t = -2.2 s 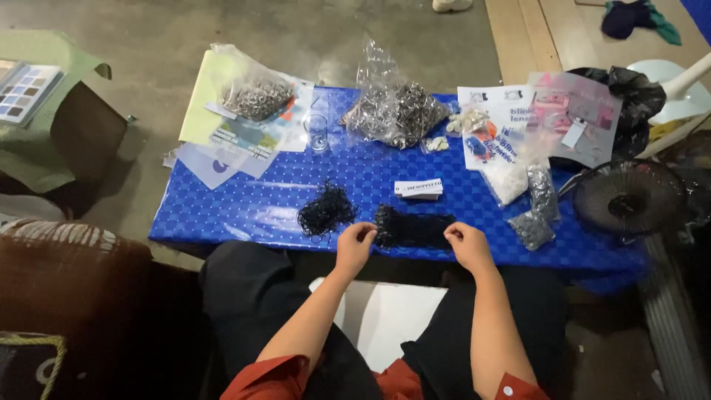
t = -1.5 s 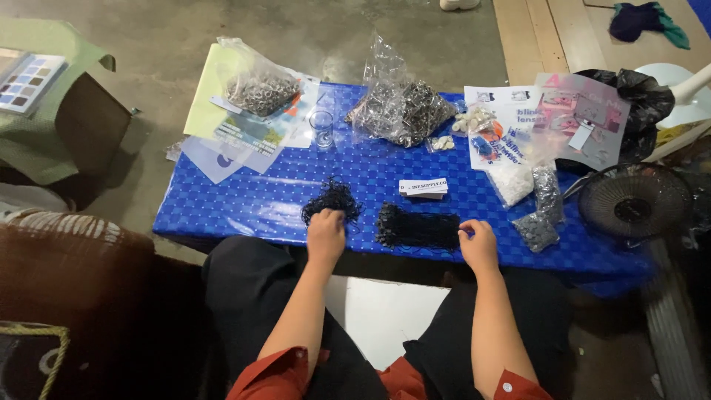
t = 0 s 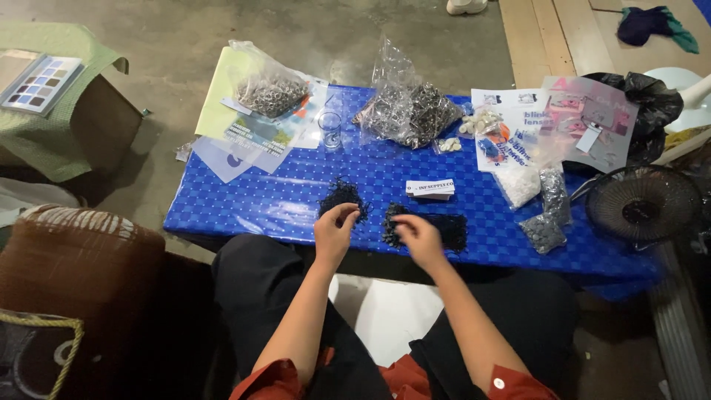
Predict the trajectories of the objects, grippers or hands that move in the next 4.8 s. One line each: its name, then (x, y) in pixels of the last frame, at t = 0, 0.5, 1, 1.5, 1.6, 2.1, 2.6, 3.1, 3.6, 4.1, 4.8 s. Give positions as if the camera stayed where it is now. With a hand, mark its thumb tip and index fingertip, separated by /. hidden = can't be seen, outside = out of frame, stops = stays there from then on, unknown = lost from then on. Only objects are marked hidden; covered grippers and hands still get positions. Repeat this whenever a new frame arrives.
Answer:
thin black tag string: (358, 212) (347, 204) (349, 194) (353, 197) (366, 199) (429, 215) (432, 217) hidden hidden hidden hidden
left hand: (358, 213)/(358, 208) (341, 195)/(339, 190) (343, 172)/(339, 168) (349, 175)/(346, 169) (346, 178)/(346, 172) (388, 212)/(396, 208) (392, 217)/(401, 211) (357, 214)/(366, 209) (360, 221)/(362, 219) (361, 220)/(360, 216) (366, 228)/(362, 217)
right hand: (400, 227)/(394, 218) (355, 210)/(352, 208) (360, 219)/(357, 208) (362, 215)/(356, 214) (390, 212)/(384, 210) (466, 223)/(463, 221) (466, 225)/(464, 224) (469, 227)/(465, 224) (468, 228)/(464, 226) (442, 226)/(434, 224) (367, 220)/(368, 218)

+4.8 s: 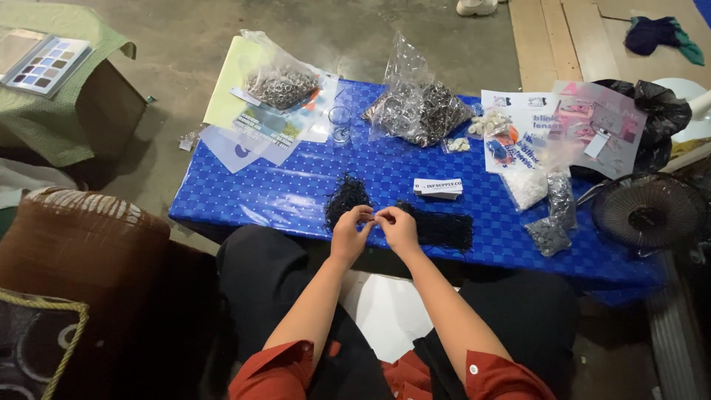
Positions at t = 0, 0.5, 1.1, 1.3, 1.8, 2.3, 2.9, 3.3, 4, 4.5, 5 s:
thin black tag string: (374, 218) (377, 220) (385, 200) (408, 195) (424, 213) (431, 247) (435, 226) hidden hidden hidden hidden
thin black tag string: hidden hidden hidden hidden hidden hidden hidden hidden (370, 202) (377, 195) (388, 185)
left hand: (375, 225)/(372, 214) (373, 221)/(374, 215) (353, 221)/(359, 218) (353, 222)/(358, 217) (408, 216)/(415, 211) (417, 248)/(420, 240) (400, 221)/(400, 217) (374, 207)/(380, 202) (373, 206)/(373, 203) (371, 193)/(381, 187) (388, 179)/(391, 172)
right hand: (375, 217)/(376, 215) (380, 221)/(379, 220) (407, 193)/(409, 189) (420, 185)/(422, 181) (433, 219)/(432, 213) (444, 257)/(442, 255) (471, 234)/(472, 234) (475, 234)/(477, 232) (478, 233)/(477, 231) (480, 233)/(480, 231) (483, 227)/(481, 225)

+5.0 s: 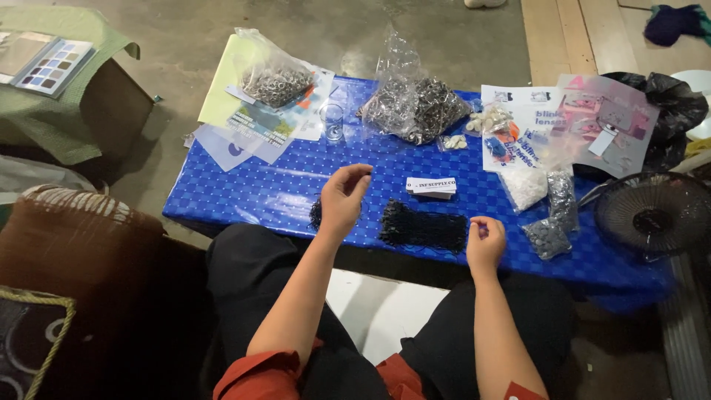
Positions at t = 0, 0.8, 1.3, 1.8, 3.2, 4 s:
thin black tag string: (368, 183) (421, 223) (424, 225) hidden hidden hidden
left hand: (368, 177)/(371, 170) (392, 219)/(392, 212) (387, 224)/(387, 220) (329, 211)/(332, 204) (344, 227)/(343, 226) (365, 209)/(367, 197)
right hand: (474, 227)/(472, 225) (455, 221)/(449, 228) (460, 232)/(463, 234) (472, 230)/(472, 229) (473, 231)/(471, 228) (383, 226)/(377, 208)

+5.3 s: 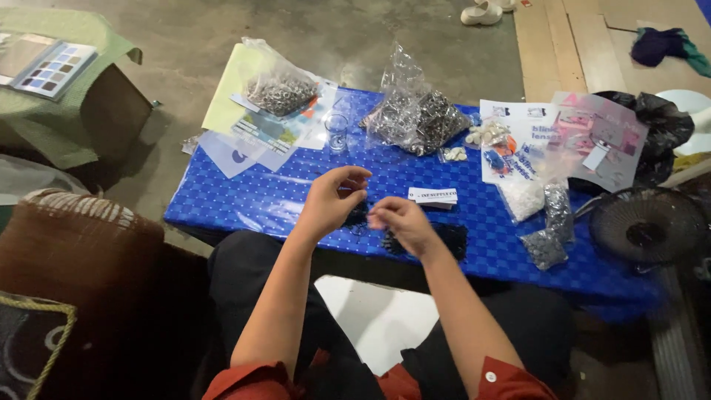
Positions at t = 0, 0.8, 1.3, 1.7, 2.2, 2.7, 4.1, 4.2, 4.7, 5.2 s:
thin black tag string: (369, 202) (434, 222) hidden hidden hidden hidden hidden hidden hidden hidden
thin black tag string: hidden hidden hidden hidden (352, 200) (358, 196) (430, 227) (430, 226) hidden hidden
left hand: (365, 194)/(369, 174) (398, 213)/(400, 208) (380, 207)/(386, 203) (346, 211)/(346, 207) (352, 198)/(351, 192) (360, 190)/(362, 182) (395, 219)/(393, 215) (391, 215)/(389, 211) (343, 212)/(345, 209) (342, 231)/(344, 225)
right hand: (374, 212)/(372, 208) (468, 231)/(467, 231) (468, 234)/(468, 231) (467, 233)/(466, 231) (448, 221)/(442, 218) (357, 201)/(352, 201) (468, 239)/(466, 236) (470, 238)/(469, 236) stops

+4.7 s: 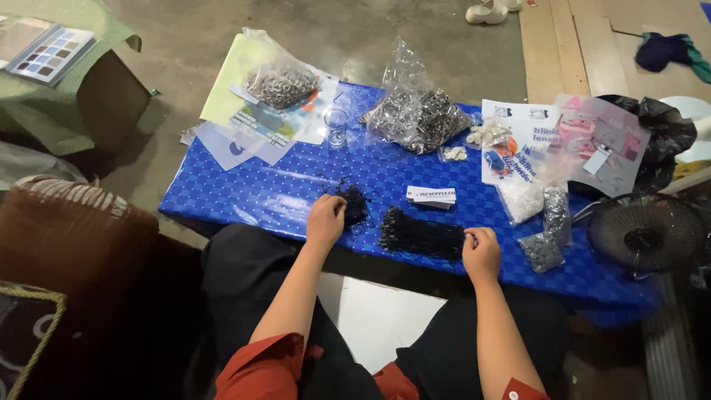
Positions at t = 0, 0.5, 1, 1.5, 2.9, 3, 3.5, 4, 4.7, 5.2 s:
thin black tag string: hidden hidden (344, 211) (352, 199) (350, 190) (350, 188) (418, 219) (427, 234) hidden hidden
thin black tag string: hidden hidden hidden hidden hidden hidden hidden hidden (360, 209) (375, 211)
left hand: (342, 207)/(344, 205) (341, 226)/(342, 221) (344, 215)/(345, 212) (352, 201)/(352, 197) (335, 185)/(337, 182) (325, 183)/(328, 180) (373, 222)/(376, 217) (384, 232)/(392, 224) (362, 213)/(361, 211) (371, 214)/(376, 208)
right hand: (471, 235)/(466, 234) (470, 234)/(465, 232) (462, 231)/(456, 229) (350, 206)/(345, 196) (361, 191)/(359, 192) (373, 190)/(370, 190) (462, 218)/(459, 216) (464, 247)/(463, 243) (473, 244)/(467, 241) (403, 235)/(397, 224)

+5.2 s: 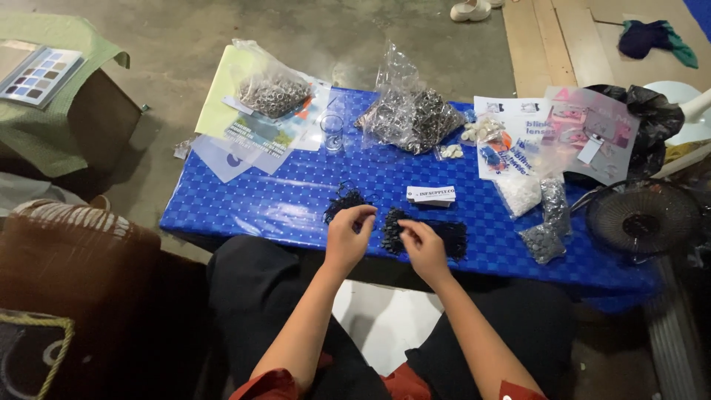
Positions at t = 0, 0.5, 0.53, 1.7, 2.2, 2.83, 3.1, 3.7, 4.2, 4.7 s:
thin black tag string: (375, 214) (368, 219) (372, 219) (424, 242) hidden hidden hidden hidden hidden hidden
thin black tag string: hidden hidden hidden hidden hidden (378, 212) (402, 252) (405, 235) (429, 226) hidden
left hand: (372, 218)/(376, 211) (345, 215)/(350, 211) (345, 214)/(350, 210) (386, 239)/(387, 237) (369, 206)/(368, 200) (380, 213)/(382, 211) (402, 255)/(404, 252) (385, 236)/(390, 229) (392, 221)/(394, 219) (389, 215)/(391, 209)
right hand: (404, 236)/(398, 226) (392, 227)/(389, 230) (398, 227)/(395, 229) (463, 248)/(463, 245) (466, 246)/(463, 243) (460, 236)/(457, 232) (401, 262)/(390, 239) (423, 241)/(421, 240) (469, 232)/(466, 232) (462, 236)/(462, 232)

